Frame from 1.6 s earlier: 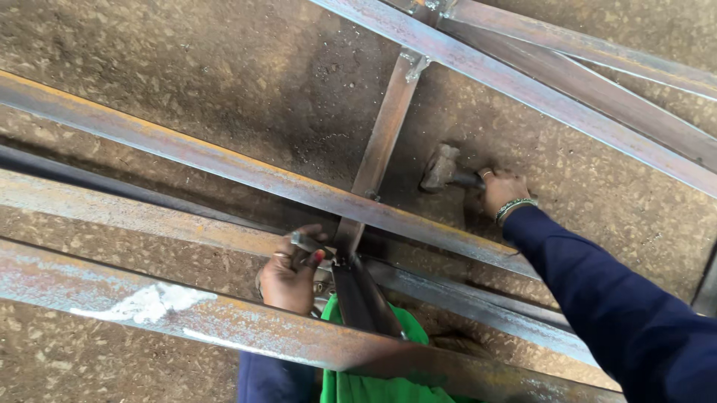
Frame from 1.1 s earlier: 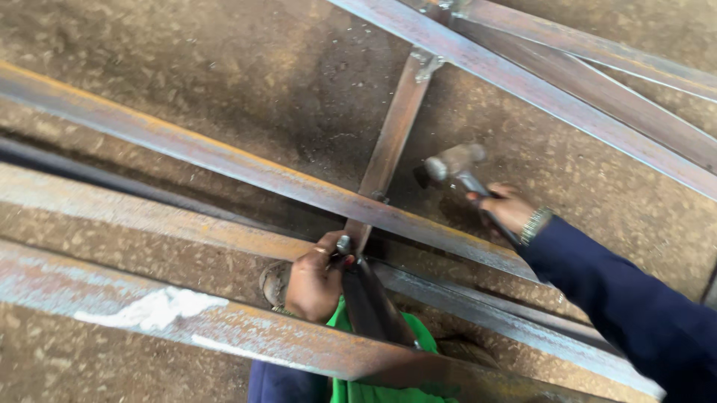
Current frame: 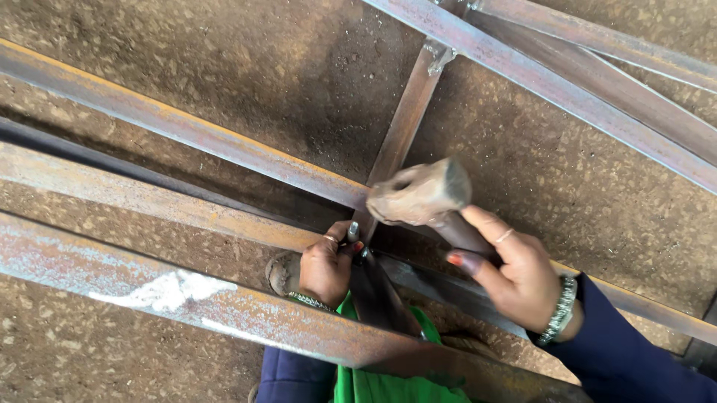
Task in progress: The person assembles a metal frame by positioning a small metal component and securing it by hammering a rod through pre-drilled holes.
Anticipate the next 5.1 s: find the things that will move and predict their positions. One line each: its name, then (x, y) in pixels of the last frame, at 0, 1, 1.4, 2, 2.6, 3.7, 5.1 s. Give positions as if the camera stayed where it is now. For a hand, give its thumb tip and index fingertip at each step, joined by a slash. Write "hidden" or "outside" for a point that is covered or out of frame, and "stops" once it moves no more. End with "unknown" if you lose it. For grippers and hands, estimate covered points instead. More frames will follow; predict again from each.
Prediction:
metal hammer with dark handle: (439, 213) (422, 216) (420, 216) (400, 237) (419, 218) (417, 246) (421, 221)
short steel chisel rod: (353, 235) (344, 234) (360, 235) (347, 234) (334, 233) hidden (342, 231)
left hand: (357, 243)/(356, 224) (349, 240)/(349, 223) (343, 251)/(358, 223) (355, 244)/(357, 226) (339, 240)/(340, 224) (362, 249)/(348, 241) (352, 235)/(343, 222)
right hand: (460, 259)/(461, 211) (455, 252)/(445, 205) (454, 254)/(442, 207) (442, 267)/(424, 221) (459, 253)/(444, 206) (438, 277)/(429, 231) (446, 259)/(440, 207)

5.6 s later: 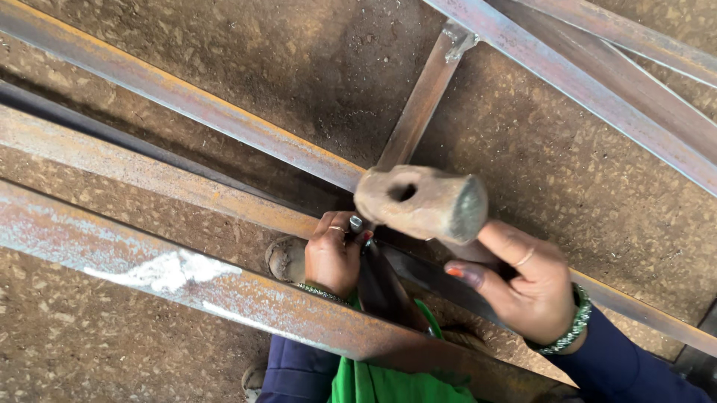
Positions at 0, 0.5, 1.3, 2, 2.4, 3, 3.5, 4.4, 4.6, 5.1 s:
metal hammer with dark handle: (446, 226) (416, 221) (428, 218) (399, 233) (429, 217) (425, 221) (423, 220) (422, 220) (422, 224) (408, 231)
short steel chisel rod: (356, 226) (340, 231) (346, 229) (339, 233) (336, 236) (334, 225) (353, 222) (351, 237) (353, 236) (344, 237)
left hand: (360, 233)/(354, 222) (342, 233)/(347, 216) (352, 235)/(354, 221) (353, 241)/(356, 226) (342, 242)/(340, 226) (345, 232)/(341, 223) (362, 233)/(350, 223) (358, 241)/(355, 226) (358, 241)/(356, 226) (348, 244)/(349, 228)
right hand: (457, 269)/(454, 219) (456, 263)/(439, 212) (456, 260)/(450, 206) (446, 272)/(417, 226) (467, 256)/(453, 205) (466, 263)/(449, 211) (446, 267)/(443, 216) (453, 258)/(439, 207) (452, 265)/(446, 212) (438, 270)/(427, 223)

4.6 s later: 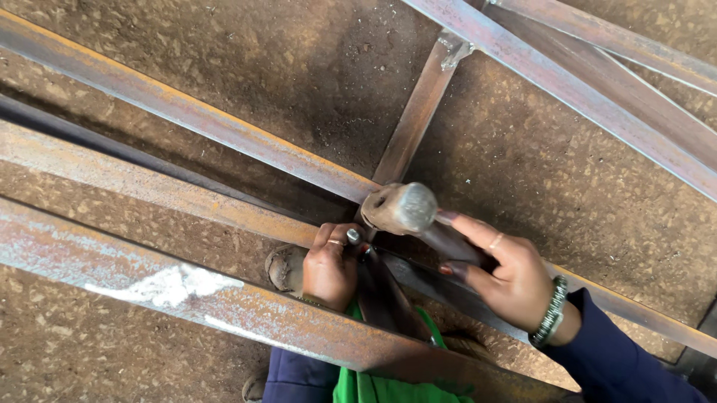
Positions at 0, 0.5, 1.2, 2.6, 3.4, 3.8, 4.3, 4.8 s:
metal hammer with dark handle: (423, 225) (409, 232) (442, 210) (477, 213) (472, 214) stops
short steel chisel rod: (354, 237) (345, 238) (315, 229) (294, 234) (334, 215) (332, 204) (329, 200) (323, 212)
left hand: (359, 243)/(357, 228) (349, 245)/(350, 229) (333, 230)/(326, 217) (310, 233)/(304, 221) (345, 218)/(336, 203) (341, 209)/(327, 198) (338, 207)/(320, 198) (337, 211)/(316, 203)
right hand: (454, 266)/(448, 213) (439, 271)/(428, 224) (465, 253)/(464, 206) (477, 257)/(472, 220) (473, 259)/(467, 221) stops

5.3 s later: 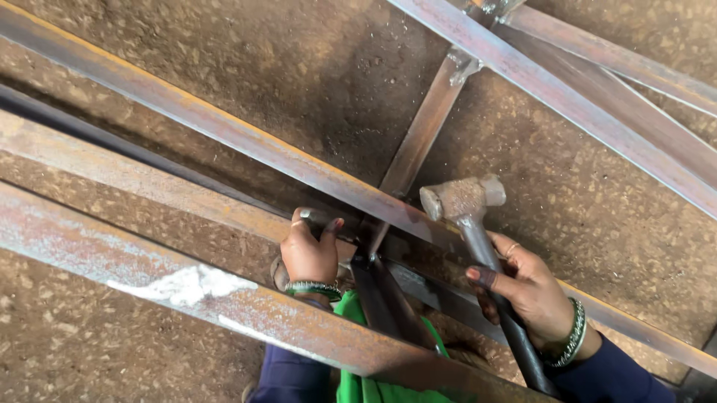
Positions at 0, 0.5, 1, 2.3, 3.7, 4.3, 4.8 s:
short steel chisel rod: (320, 222) (337, 236) (329, 249) (338, 245) (338, 258) (355, 262) (337, 252)
left hand: (344, 222)/(326, 221) (356, 235)/(341, 228) (350, 247)/(337, 238) (358, 240)/(348, 227) (355, 253)/(347, 244) (361, 259)/(357, 245) (351, 259)/(351, 245)

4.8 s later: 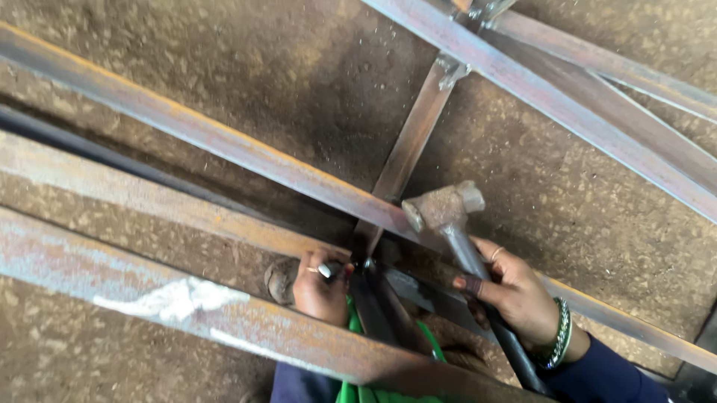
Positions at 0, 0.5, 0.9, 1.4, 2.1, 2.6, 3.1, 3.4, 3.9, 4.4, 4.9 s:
metal hammer with dark handle: (455, 234) (459, 230) (463, 237) (455, 237) (455, 237) (455, 238) (463, 237) (399, 279) (431, 251) (427, 247) (430, 239)
short steel chisel rod: (330, 270) (337, 255) (350, 260) (352, 255) (357, 257) (357, 259) (358, 261) (352, 261) (343, 262) (337, 250) (327, 255)
left hand: (344, 276)/(344, 262) (347, 259)/(344, 250) (364, 261)/(355, 252) (359, 260)/(356, 247) (357, 265)/(361, 250) (356, 267)/(360, 251) (358, 267)/(363, 251) (353, 264)/(354, 258) (352, 264)/(349, 250) (347, 255)/(339, 243) (339, 251)/(335, 243)
right hand: (461, 284)/(456, 242) (462, 283)/(458, 239) (465, 284)/(459, 241) (460, 286)/(453, 243) (459, 287)/(452, 242) (459, 289)/(452, 245) (471, 285)/(470, 236) (446, 306)/(429, 253) (462, 286)/(451, 236) (448, 287)/(446, 241) (452, 281)/(450, 238)

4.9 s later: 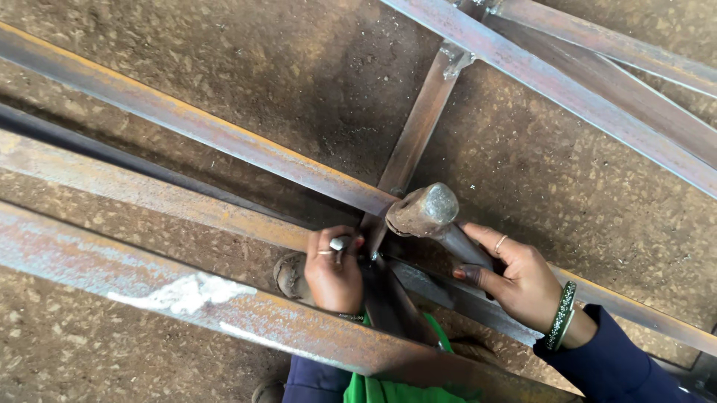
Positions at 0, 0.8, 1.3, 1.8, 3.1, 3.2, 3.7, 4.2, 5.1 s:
short steel chisel rod: (339, 244) (328, 239) (335, 249) (361, 238) (348, 242) (345, 250) (342, 258) (342, 253) (344, 251)
left hand: (351, 241)/(347, 232) (350, 232)/(338, 226) (351, 247)/(342, 236) (370, 246)/(365, 236) (362, 245)/(354, 236) (361, 248)/(351, 239) (363, 254)/(349, 248) (360, 250)/(350, 240) (361, 252)/(357, 241)

